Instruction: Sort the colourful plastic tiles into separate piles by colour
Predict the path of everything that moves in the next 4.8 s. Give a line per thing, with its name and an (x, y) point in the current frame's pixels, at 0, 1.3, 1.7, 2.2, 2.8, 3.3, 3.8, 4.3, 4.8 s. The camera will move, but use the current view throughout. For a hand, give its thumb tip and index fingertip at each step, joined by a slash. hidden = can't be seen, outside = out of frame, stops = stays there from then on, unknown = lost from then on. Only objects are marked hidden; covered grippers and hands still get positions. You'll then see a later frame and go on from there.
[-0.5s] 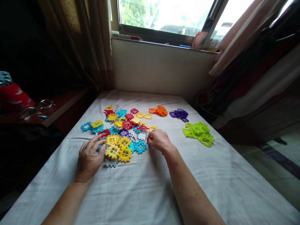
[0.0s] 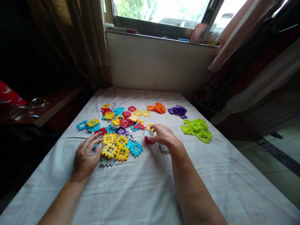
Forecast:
yellow window tile: (109, 150) (109, 150) (110, 150) (107, 147) (107, 142) (108, 143) (89, 144) (85, 147) hidden
grey plastic tile: (149, 133) (163, 134) hidden hidden hidden hidden hidden hidden hidden
grey plastic tile: hidden (131, 135) (156, 135) (163, 136) hidden hidden hidden hidden hidden
grey window tile: hidden hidden hidden (109, 159) (110, 155) (164, 135) (163, 138) hidden hidden
grey window tile: hidden hidden hidden hidden hidden hidden (109, 151) (115, 147) (165, 135)
left hand: (100, 144)/(102, 140) (92, 141)/(95, 138) (112, 155)/(110, 142) (103, 150)/(101, 138) (103, 148)/(103, 143) (102, 147)/(101, 146) (80, 142)/(81, 145) (76, 143)/(79, 139) (99, 148)/(96, 153)
right hand: (150, 138)/(150, 130) (132, 140)/(131, 137) (153, 135)/(153, 132) (122, 156)/(122, 151) (116, 157)/(115, 157) (169, 134)/(166, 134) (125, 150)/(123, 145) (122, 150)/(120, 148) (174, 138)/(172, 137)

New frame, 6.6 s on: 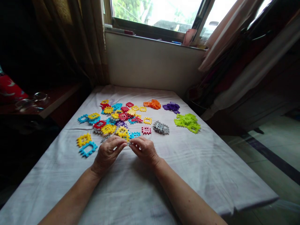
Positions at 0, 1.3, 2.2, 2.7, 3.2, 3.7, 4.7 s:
yellow window tile: (124, 139) (124, 139) (124, 139) (124, 139) (132, 141) (136, 143) (152, 147)
yellow arch tile: (108, 129) (108, 129) (108, 129) (108, 129) (115, 137) (117, 142) (117, 142)
grey plastic tile: hidden (113, 140) (157, 124) hidden hidden hidden hidden
left hand: (126, 144)/(127, 143) (110, 143)/(111, 141) (112, 137)/(113, 133) (100, 135)/(101, 127) (114, 144)/(116, 139) (100, 136)/(97, 129) (106, 133)/(98, 125)
right hand: (130, 144)/(129, 143) (139, 140)/(134, 138) (160, 123)/(158, 122) (147, 126)/(145, 123) (128, 144)/(127, 138) (131, 137)/(131, 130) (164, 129)/(168, 124)

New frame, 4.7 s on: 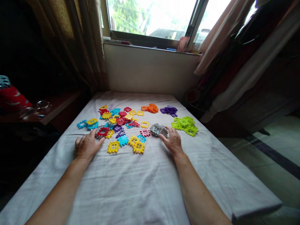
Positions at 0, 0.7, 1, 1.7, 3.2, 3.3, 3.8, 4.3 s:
red window tile: (145, 133) (145, 133) (145, 133) (144, 135) (139, 138) stops
grey solid tile: hidden (103, 132) (146, 129) (156, 128) hidden hidden hidden hidden
grey plastic tile: hidden hidden hidden (101, 129) (96, 128) (96, 128) (157, 126) (158, 129)
left hand: (103, 137)/(96, 130) (106, 136)/(105, 123) (145, 133)/(144, 121) (147, 141)/(146, 133) (101, 131)/(98, 128) (102, 130)/(99, 127) (157, 130)/(156, 123) (146, 125)/(145, 122)
right hand: (161, 133)/(165, 127) (171, 131)/(169, 129) (173, 130)/(169, 129) (172, 130)/(168, 129) stops

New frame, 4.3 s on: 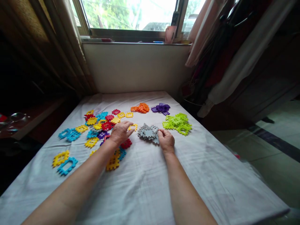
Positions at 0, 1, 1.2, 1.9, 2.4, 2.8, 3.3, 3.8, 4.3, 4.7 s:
grey frame tile: hidden (98, 136) (134, 128) hidden hidden hidden hidden hidden hidden hidden
grey plastic tile: hidden hidden hidden hidden hidden hidden hidden (137, 127) (144, 130) hidden
left hand: (133, 129)/(132, 125) (103, 134)/(102, 135) (132, 131)/(132, 132) (113, 126)/(109, 121) (95, 129)/(96, 130) (98, 124)/(97, 124) (95, 125)/(93, 125) (133, 130)/(133, 130) (133, 130)/(133, 128) (94, 131)/(94, 132)

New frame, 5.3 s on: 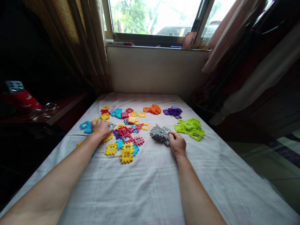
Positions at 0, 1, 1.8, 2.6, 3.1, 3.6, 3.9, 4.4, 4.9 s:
bunch of grey tiles: (160, 134) (161, 133) (160, 120) (163, 122) stops
left hand: (113, 129)/(109, 128) (154, 133)/(153, 128) (105, 135)/(106, 131) (84, 129)/(85, 126) (101, 127)/(101, 124) (99, 127)/(97, 123) (99, 127)/(97, 122) (100, 128)/(102, 123) (105, 126)/(107, 125)
right hand: (170, 134)/(168, 133) (164, 133)/(168, 127) (155, 122)/(160, 114) (136, 115)/(139, 113) (124, 109)/(127, 107) (100, 117)/(102, 114) (108, 120)/(110, 119) (114, 117)/(117, 119) (124, 122)/(125, 126)

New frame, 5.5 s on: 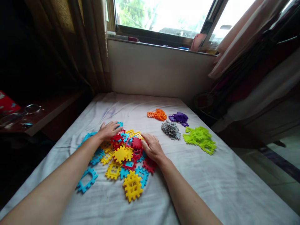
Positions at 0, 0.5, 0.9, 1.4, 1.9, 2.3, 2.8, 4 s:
red window tile: (150, 165) (150, 165) (150, 165) (152, 169) (149, 136) stops
red plastic tile: hidden hidden hidden hidden hidden (145, 148) (148, 149) (156, 133)
left hand: (121, 128)/(121, 127) (96, 154)/(99, 144) (85, 153)/(84, 145) (90, 155)/(92, 148) (77, 155)/(81, 149) (82, 156)/(85, 150) (84, 156)/(87, 152) (86, 156)/(89, 151)
right hand: (141, 142)/(138, 136) (152, 156)/(150, 148) (147, 175)/(148, 157) (155, 177)/(157, 170) (149, 138)/(152, 136) (147, 150)/(147, 141) (147, 154)/(147, 146) (158, 137)/(157, 137)

